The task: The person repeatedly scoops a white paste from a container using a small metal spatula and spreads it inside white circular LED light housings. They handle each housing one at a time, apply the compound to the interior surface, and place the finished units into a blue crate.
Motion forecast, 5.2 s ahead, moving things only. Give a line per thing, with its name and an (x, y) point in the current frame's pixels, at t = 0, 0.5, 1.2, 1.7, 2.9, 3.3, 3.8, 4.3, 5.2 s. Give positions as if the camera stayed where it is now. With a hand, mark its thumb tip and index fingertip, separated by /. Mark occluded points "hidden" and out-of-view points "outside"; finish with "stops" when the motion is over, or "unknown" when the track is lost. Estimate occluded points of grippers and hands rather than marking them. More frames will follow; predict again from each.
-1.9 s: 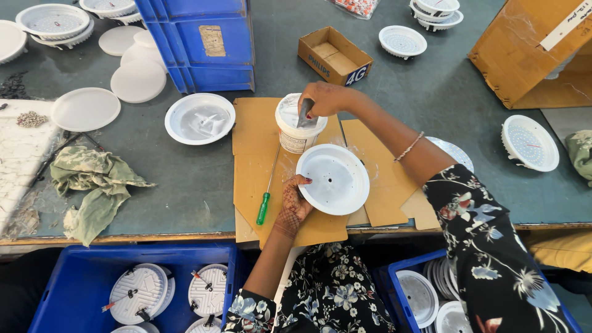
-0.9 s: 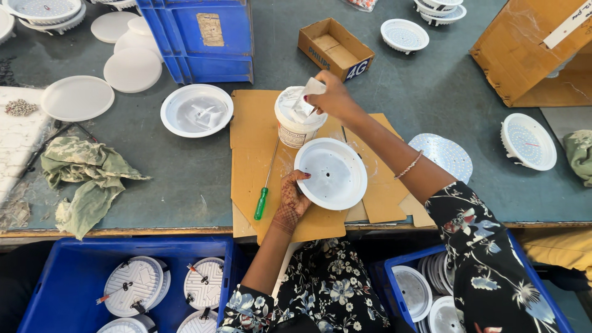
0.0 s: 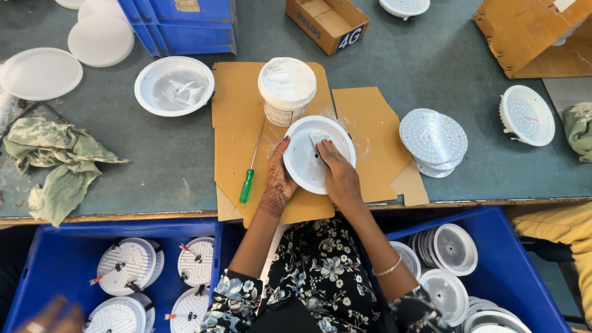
small metal spatula: (321, 144) (344, 157) (354, 157) (342, 185) (350, 205) (359, 179) (362, 167) (366, 194) (361, 156)
white round light housing: (318, 154) (325, 163) (343, 175) (346, 169) (355, 176) (350, 180) (346, 179) (345, 179) (346, 186)
left hand: (286, 139)/(300, 134) (301, 155)/(309, 141) (341, 158)/(343, 132) (341, 139)/(351, 128) (351, 165)/(354, 140) (342, 166)/(344, 141) (336, 165)/(337, 142) (333, 165)/(334, 143) (332, 170)/(331, 151)
right hand: (329, 164)/(319, 144) (353, 166)/(351, 160) (350, 162)/(349, 146) (348, 198)/(334, 186) (346, 209)/(346, 194) (364, 183)/(360, 168) (364, 173)/(358, 161) (362, 196)/(359, 185) (352, 164)/(358, 165)

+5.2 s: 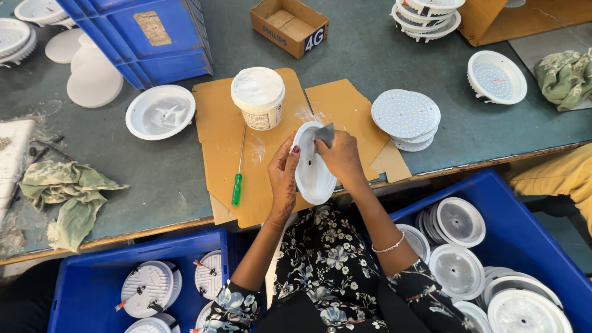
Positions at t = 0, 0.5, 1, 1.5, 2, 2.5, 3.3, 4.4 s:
small metal spatula: (325, 135) (323, 143) (300, 175) (325, 164) (326, 149) (324, 169) (314, 143) (331, 177)
left hand: (297, 149)/(296, 135) (289, 146)/(292, 133) (283, 136)/(291, 127) (285, 141)/(291, 128) (285, 146)/(288, 132) (284, 147)/(286, 133) (284, 148)/(289, 135) (277, 145)/(280, 137)
right hand: (317, 143)/(325, 143) (317, 147)/(317, 141) (303, 183)/(294, 170) (334, 171)/(326, 159) (322, 155)/(321, 147) (326, 172)/(325, 163) (313, 147)/(312, 137) (336, 187)/(328, 176)

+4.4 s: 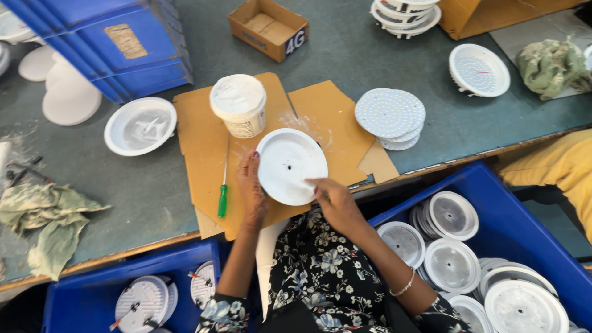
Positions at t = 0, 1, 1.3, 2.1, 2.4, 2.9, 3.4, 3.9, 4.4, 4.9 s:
small metal spatula: (313, 185) (381, 43) (243, 83) (217, 85) (216, 96) (235, 86) (244, 130) (249, 163) (292, 151) (294, 168)
round LED circuit plate: (387, 113) (369, 103) (233, 181) (213, 191) (213, 189) (222, 165) (239, 154) (246, 163) (267, 175) (269, 175)
left hand: (254, 156)/(258, 147) (395, 99)/(346, 59) (199, 179)/(241, 152) (166, 200)/(211, 164) (168, 198)/(212, 163) (178, 175)/(218, 145) (199, 162)/(232, 134) (210, 168)/(243, 139) (249, 181)/(266, 152) (250, 176)/(265, 152)
right hand: (319, 194)/(310, 184) (381, 50)/(375, 44) (247, 88)/(239, 80) (220, 91)/(216, 80) (222, 100)/(215, 88) (239, 87)/(239, 73) (256, 144)/(244, 128) (270, 181)/(255, 164) (287, 157)/(285, 145) (285, 171)/(282, 162)

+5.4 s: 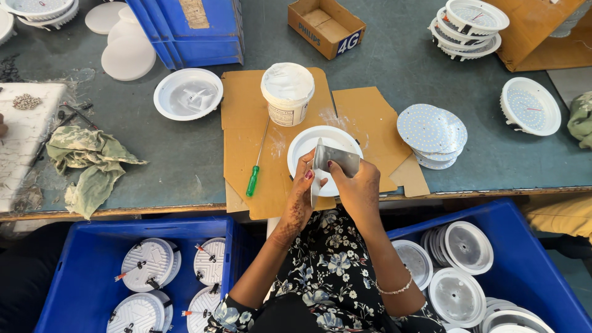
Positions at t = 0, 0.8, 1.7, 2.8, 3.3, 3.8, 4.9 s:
small metal spatula: (336, 160) (324, 154) (335, 198) (348, 196) (347, 168) (337, 201) (326, 177)
round LED circuit plate: (315, 174) (321, 170) (328, 173) (324, 172) (321, 168) (314, 163) (315, 166)
left hand: (310, 172)/(318, 151) (302, 155)/(325, 151) (297, 147)/(338, 147) (292, 148)/(337, 143) (300, 162)/(324, 147) (295, 162)/(309, 142) (293, 162)/(315, 144)
right hand: (331, 163)/(336, 161) (333, 160)/(328, 146) (332, 194)/(326, 184) (362, 199)/(354, 189) (346, 172)/(347, 163) (336, 202)/(333, 187) (331, 186)/(328, 175)

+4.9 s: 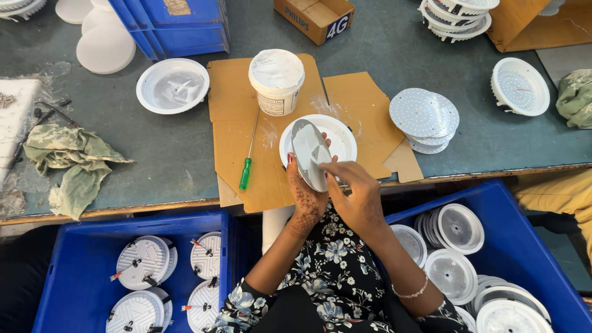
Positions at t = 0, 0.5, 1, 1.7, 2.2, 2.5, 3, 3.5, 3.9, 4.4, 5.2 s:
small metal spatula: (323, 166) (354, 153) (354, 148) (347, 156) (346, 173) (371, 159) (340, 185) (322, 165) (334, 187) (330, 189) (327, 147)
round LED circuit plate: (311, 155) (325, 165) (332, 174) (319, 178) (317, 178) (325, 168) (321, 164) (322, 167) (321, 167) (318, 167) (315, 165)
left hand: (288, 153)/(309, 133) (320, 178)/(318, 134) (330, 198)/(328, 144) (309, 192)/(312, 165) (304, 187)/(307, 158) (299, 162)/(324, 152) (291, 152)/(329, 140) (296, 156)/(328, 147) (288, 152)/(328, 143) (288, 156)/(324, 145) (283, 152)/(322, 144)
right hand: (329, 176)/(325, 164) (347, 155)/(351, 149) (349, 146)/(357, 121) (343, 156)/(347, 141) (343, 172)/(347, 155) (365, 163)/(364, 149) (351, 192)/(338, 174) (334, 175)/(321, 157) (351, 191)/(339, 178) (334, 192)/(326, 180) (339, 161)/(330, 141)

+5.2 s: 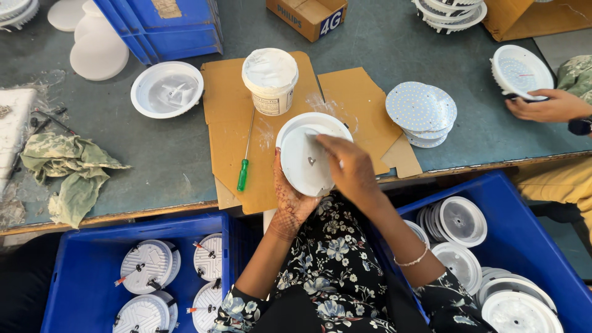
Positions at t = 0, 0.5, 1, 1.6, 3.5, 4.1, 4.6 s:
small metal spatula: (317, 142) (369, 151) (479, 170) (522, 196) outside outside (461, 181)
white round light housing: (314, 147) (314, 147) (314, 147) (346, 136) hidden hidden hidden
round LED circuit plate: (307, 161) (291, 143) (324, 148) (328, 144) hidden hidden hidden
white round light housing: hidden hidden hidden hidden outside outside (413, 159)
left hand: (273, 149)/(313, 139) (267, 133)/(305, 117) (342, 163)/(332, 131) (308, 156)/(298, 151) (271, 147)/(273, 144) (272, 145)/(274, 146) (317, 128)/(354, 138)
right hand: (330, 155)/(321, 135) (373, 160)/(368, 146) (486, 172)/(478, 167) (530, 196)/(524, 191) outside outside (470, 181)/(467, 172)

